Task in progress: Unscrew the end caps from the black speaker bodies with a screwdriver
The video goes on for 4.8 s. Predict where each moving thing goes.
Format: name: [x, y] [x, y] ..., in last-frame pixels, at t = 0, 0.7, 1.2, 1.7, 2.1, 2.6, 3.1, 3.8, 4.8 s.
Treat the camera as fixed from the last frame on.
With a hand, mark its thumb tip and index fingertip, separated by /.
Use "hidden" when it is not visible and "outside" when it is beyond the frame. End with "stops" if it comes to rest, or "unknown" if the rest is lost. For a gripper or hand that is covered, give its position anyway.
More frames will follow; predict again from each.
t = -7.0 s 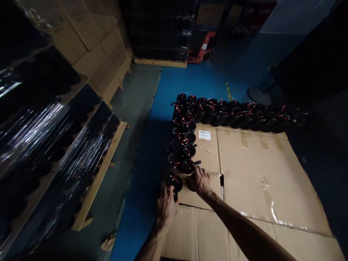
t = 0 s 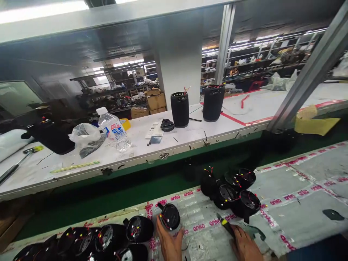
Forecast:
black speaker body with wires: [170, 218] [161, 222] stops
black speaker body with wires: hidden [188, 168] [185, 171] [194, 231] outside outside outside outside outside
yellow and black screwdriver: [225, 223] [185, 169] [180, 171] [194, 201] [204, 217] [198, 240] [200, 242] [203, 246] [204, 251]
left hand: [176, 224]/[157, 216] [166, 220]/[152, 220] unknown
right hand: [235, 238]/[228, 226] [186, 178]/[186, 171] [181, 179]/[182, 174] [200, 225]/[196, 214] [205, 225]/[204, 229] [199, 246]/[200, 244] [201, 247]/[203, 245] [206, 244]/[205, 245] [207, 244]/[206, 248]

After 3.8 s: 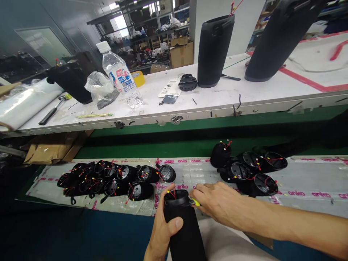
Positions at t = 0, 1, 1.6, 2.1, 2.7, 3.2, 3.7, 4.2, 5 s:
black speaker body with wires: [184, 226] [183, 228] [183, 229] [185, 231] [186, 230] [185, 229] [184, 232] [183, 234] [185, 237]
yellow and black screwdriver: [196, 202] [196, 207] [198, 207] [198, 207] [194, 203] [197, 196] [197, 203] [198, 205] [199, 209]
left hand: [180, 219]/[171, 186] [176, 213]/[170, 190] [176, 212]/[171, 190] [183, 216]/[174, 194] [176, 208]/[177, 191] [175, 210]/[171, 185] [183, 211]/[170, 185] [186, 212]/[170, 186] [187, 214]/[169, 191]
right hand: [199, 202]/[199, 202] [200, 203]/[199, 205] [201, 204]/[199, 206] [204, 203]/[200, 204] [191, 210]/[197, 204] [195, 202]/[200, 200] [196, 203]/[201, 202] [199, 205]/[202, 205] [205, 207]/[203, 208]

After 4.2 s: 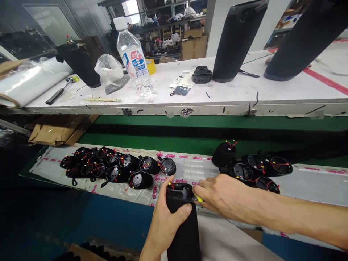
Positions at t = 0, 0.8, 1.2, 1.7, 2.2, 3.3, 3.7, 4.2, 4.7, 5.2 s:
yellow and black screwdriver: [199, 199] [199, 202] [196, 201] [194, 200] [194, 200] [196, 194] [198, 194] [199, 196] [202, 195] [210, 189]
left hand: [188, 203]/[172, 178] [187, 205]/[170, 182] [186, 204]/[170, 183] [184, 203]/[168, 182] [184, 204]/[168, 183] [181, 202]/[168, 182] [175, 197]/[169, 179] [179, 201]/[167, 176] [184, 201]/[170, 178] [188, 202]/[179, 183]
right hand: [200, 198]/[203, 199] [205, 201]/[203, 201] [208, 200]/[204, 204] [192, 202]/[198, 201] [197, 201]/[200, 203] [192, 198]/[199, 199] [198, 197]/[202, 196] [200, 192]/[201, 192] [206, 187]/[202, 188] [209, 186]/[204, 188]

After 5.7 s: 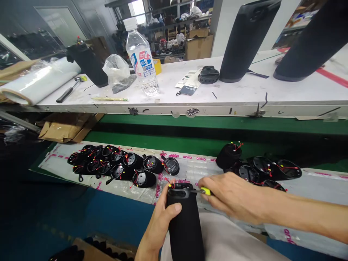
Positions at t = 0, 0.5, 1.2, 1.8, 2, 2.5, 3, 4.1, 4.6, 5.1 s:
black speaker body with wires: [185, 222] [184, 223] [188, 227] [185, 225] [184, 223] [183, 225] [184, 226] [177, 223] [179, 226] [183, 226]
yellow and black screwdriver: [206, 191] [198, 198] [202, 201] [204, 193] [200, 196] [199, 199] [199, 202] [198, 195] [194, 201] [198, 205]
left hand: [180, 202]/[177, 181] [185, 203]/[179, 184] [189, 205]/[179, 186] [179, 203]/[177, 184] [179, 202]/[175, 181] [185, 203]/[175, 181] [188, 204]/[172, 184] [172, 203]/[167, 181] [182, 207]/[168, 182] [186, 207]/[171, 184]
right hand: [205, 194]/[206, 195] [199, 201]/[203, 202] [201, 204]/[207, 207] [199, 197]/[202, 199] [197, 200]/[203, 201] [197, 203]/[204, 205] [199, 204]/[203, 207] [195, 198]/[200, 199] [194, 206]/[198, 204] [204, 204]/[206, 208]

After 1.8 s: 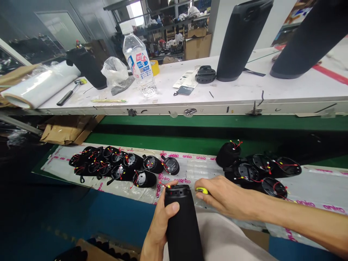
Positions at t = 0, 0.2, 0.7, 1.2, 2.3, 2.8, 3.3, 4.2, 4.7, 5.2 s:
black speaker body with wires: [183, 223] [182, 221] [181, 222] [182, 224] [176, 221] [177, 223] [182, 224] [178, 219] stops
yellow and black screwdriver: [202, 191] [198, 194] [197, 197] [197, 200] [196, 193] [193, 199] [197, 203] [192, 200] [191, 202] [189, 202]
left hand: [177, 201]/[176, 182] [177, 201]/[174, 180] [183, 201]/[174, 180] [186, 202]/[171, 183] [170, 201]/[166, 180] [180, 205]/[167, 181] [184, 205]/[169, 183] [176, 201]/[164, 181] [177, 201]/[161, 183] [175, 201]/[157, 188]
right hand: [197, 195]/[200, 197] [195, 198]/[201, 199] [195, 201]/[202, 202] [197, 202]/[202, 205] [193, 196]/[198, 197] [193, 204]/[196, 202] [203, 202]/[204, 206] [189, 205]/[197, 203] [191, 205]/[199, 208] unknown

